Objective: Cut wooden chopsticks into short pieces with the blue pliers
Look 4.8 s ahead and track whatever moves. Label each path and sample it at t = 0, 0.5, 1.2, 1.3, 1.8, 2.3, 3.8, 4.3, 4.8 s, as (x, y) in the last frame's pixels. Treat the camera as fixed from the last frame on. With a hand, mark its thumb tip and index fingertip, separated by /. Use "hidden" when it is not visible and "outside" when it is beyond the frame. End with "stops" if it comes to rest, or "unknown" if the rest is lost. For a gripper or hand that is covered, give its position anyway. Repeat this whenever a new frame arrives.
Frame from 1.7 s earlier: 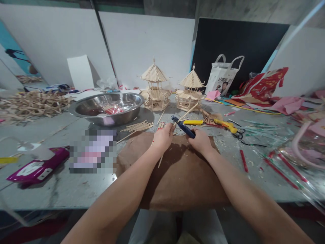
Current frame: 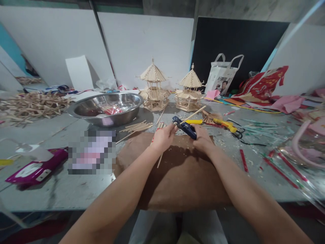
blue pliers: (185, 127) (198, 121) (192, 124) (193, 126) (192, 129) (192, 129) (188, 132) stops
bare wooden chopstick: (192, 115) (207, 110) (198, 119) (198, 122) (198, 125) (198, 126) (194, 133) (194, 134) (268, 181)
left hand: (176, 129)/(175, 133) (184, 137)/(183, 128) (180, 139)/(178, 133) (180, 139)/(178, 135) (180, 139)/(178, 138) (181, 139)/(178, 139) unknown
right hand: (192, 139)/(189, 126) (192, 125)/(187, 131) (179, 136)/(176, 132) (179, 136)/(176, 134) (179, 136)/(176, 137) (179, 135)/(176, 138) (181, 134)/(183, 136) (177, 139)/(177, 134) (175, 140)/(176, 134)

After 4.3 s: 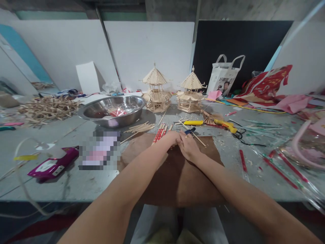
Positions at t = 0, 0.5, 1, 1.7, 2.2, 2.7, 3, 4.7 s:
blue pliers: (188, 132) (188, 131) (187, 130) (191, 127) (190, 127) (189, 127) (188, 126) (185, 130)
bare wooden chopstick: (193, 134) (264, 180) hidden hidden hidden hidden hidden hidden
right hand: (177, 139)/(177, 134) (175, 140)/(176, 135) (179, 137)/(177, 133) (184, 134)/(183, 136) (190, 128)/(184, 136) (195, 121)/(184, 133) (197, 116)/(191, 134) (186, 141)/(188, 142)

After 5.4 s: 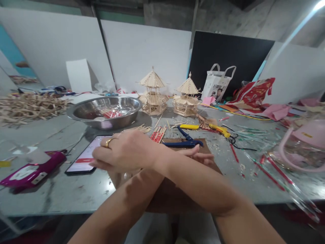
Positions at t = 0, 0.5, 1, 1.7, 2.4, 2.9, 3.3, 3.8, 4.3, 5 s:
blue pliers: (186, 141) (186, 141) (183, 139) (184, 125) (200, 125) (209, 125) (210, 125) (206, 126) (203, 127) (201, 132)
bare wooden chopstick: hidden hidden hidden hidden hidden hidden hidden (160, 148) (160, 147) (180, 134)
right hand: (92, 165)/(105, 153) (172, 126)/(172, 126) (187, 135)/(190, 135) (183, 138)/(184, 146) unknown

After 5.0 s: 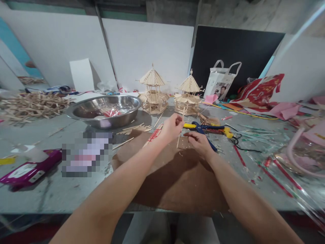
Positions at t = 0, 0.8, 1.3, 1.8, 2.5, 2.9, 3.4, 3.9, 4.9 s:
bare wooden chopstick: (179, 134) (194, 131) (194, 131) (194, 131) (194, 131) (192, 131) (191, 129) (185, 132) (183, 134)
short chopstick piece: hidden hidden hidden hidden hidden (173, 117) (173, 139) (176, 144) (177, 143)
right hand: (189, 137)/(184, 137) (187, 136)/(185, 139) (186, 137)/(185, 139) (186, 136)/(185, 138) (186, 135)/(184, 138) (185, 136)/(184, 141) (182, 139)/(182, 144) (182, 141)/(180, 141) (179, 143)/(176, 144)

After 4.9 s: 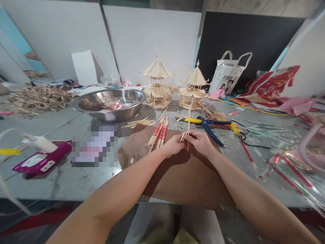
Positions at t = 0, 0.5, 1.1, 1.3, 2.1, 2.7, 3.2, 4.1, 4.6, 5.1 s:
blue pliers: (208, 127) (208, 127) (208, 127) (208, 127) (208, 127) (208, 127) (208, 127) (208, 125) (210, 112) (207, 113)
bare wooden chopstick: (189, 127) (192, 124) (192, 124) (191, 126) (192, 123) (191, 125) (188, 124) (188, 142) stops
short chopstick piece: (182, 137) (186, 137) (185, 136) (186, 137) (187, 136) (186, 137) (185, 137) (178, 130) (177, 128) (176, 124)
left hand: (188, 146)/(190, 145) (187, 144)/(186, 146) (187, 143)/(187, 146) (187, 143)/(186, 146) (188, 143)/(188, 145) (188, 142)/(187, 146) (190, 144)/(187, 146) (184, 135)/(182, 138) (183, 133)/(182, 135) (179, 130)/(180, 131)
right hand: (185, 137)/(182, 137) (188, 134)/(187, 138) (186, 135)/(189, 143) (186, 136)/(187, 143) (185, 134)/(187, 141) (188, 132)/(186, 136) (186, 136)/(185, 137) (207, 133)/(211, 130) (211, 123)/(215, 121) (205, 128)/(204, 126)

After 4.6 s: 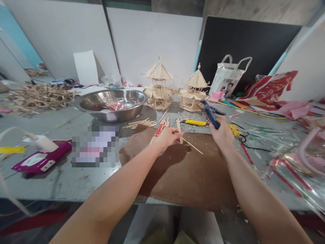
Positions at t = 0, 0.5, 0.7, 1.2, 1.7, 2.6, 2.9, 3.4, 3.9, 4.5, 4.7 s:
blue pliers: (211, 114) (208, 114) (206, 116) (209, 118) (191, 125) (188, 128) (188, 128) (187, 127) (195, 122) (188, 128) (188, 128)
short chopstick piece: (179, 129) (177, 125) (178, 126) (190, 135) (177, 123) (176, 125) (176, 125) (176, 126) (177, 123) (176, 126) (176, 126)
left hand: (185, 134)/(183, 136) (180, 131)/(181, 132) (181, 133)/(182, 135) (187, 140)/(186, 144) (172, 130)/(172, 131) (170, 132)/(172, 131) (170, 132)/(173, 131) (169, 132)/(171, 132) (171, 130)/(170, 132) stops
right hand: (212, 125)/(215, 123) (206, 130)/(205, 128) (203, 134)/(202, 130) (203, 133)/(203, 135) (196, 138)/(196, 124) (195, 140)/(195, 126) (196, 139)/(195, 128) (193, 139)/(195, 129) (198, 135)/(200, 124) (194, 140)/(195, 127) (194, 139)/(194, 127)

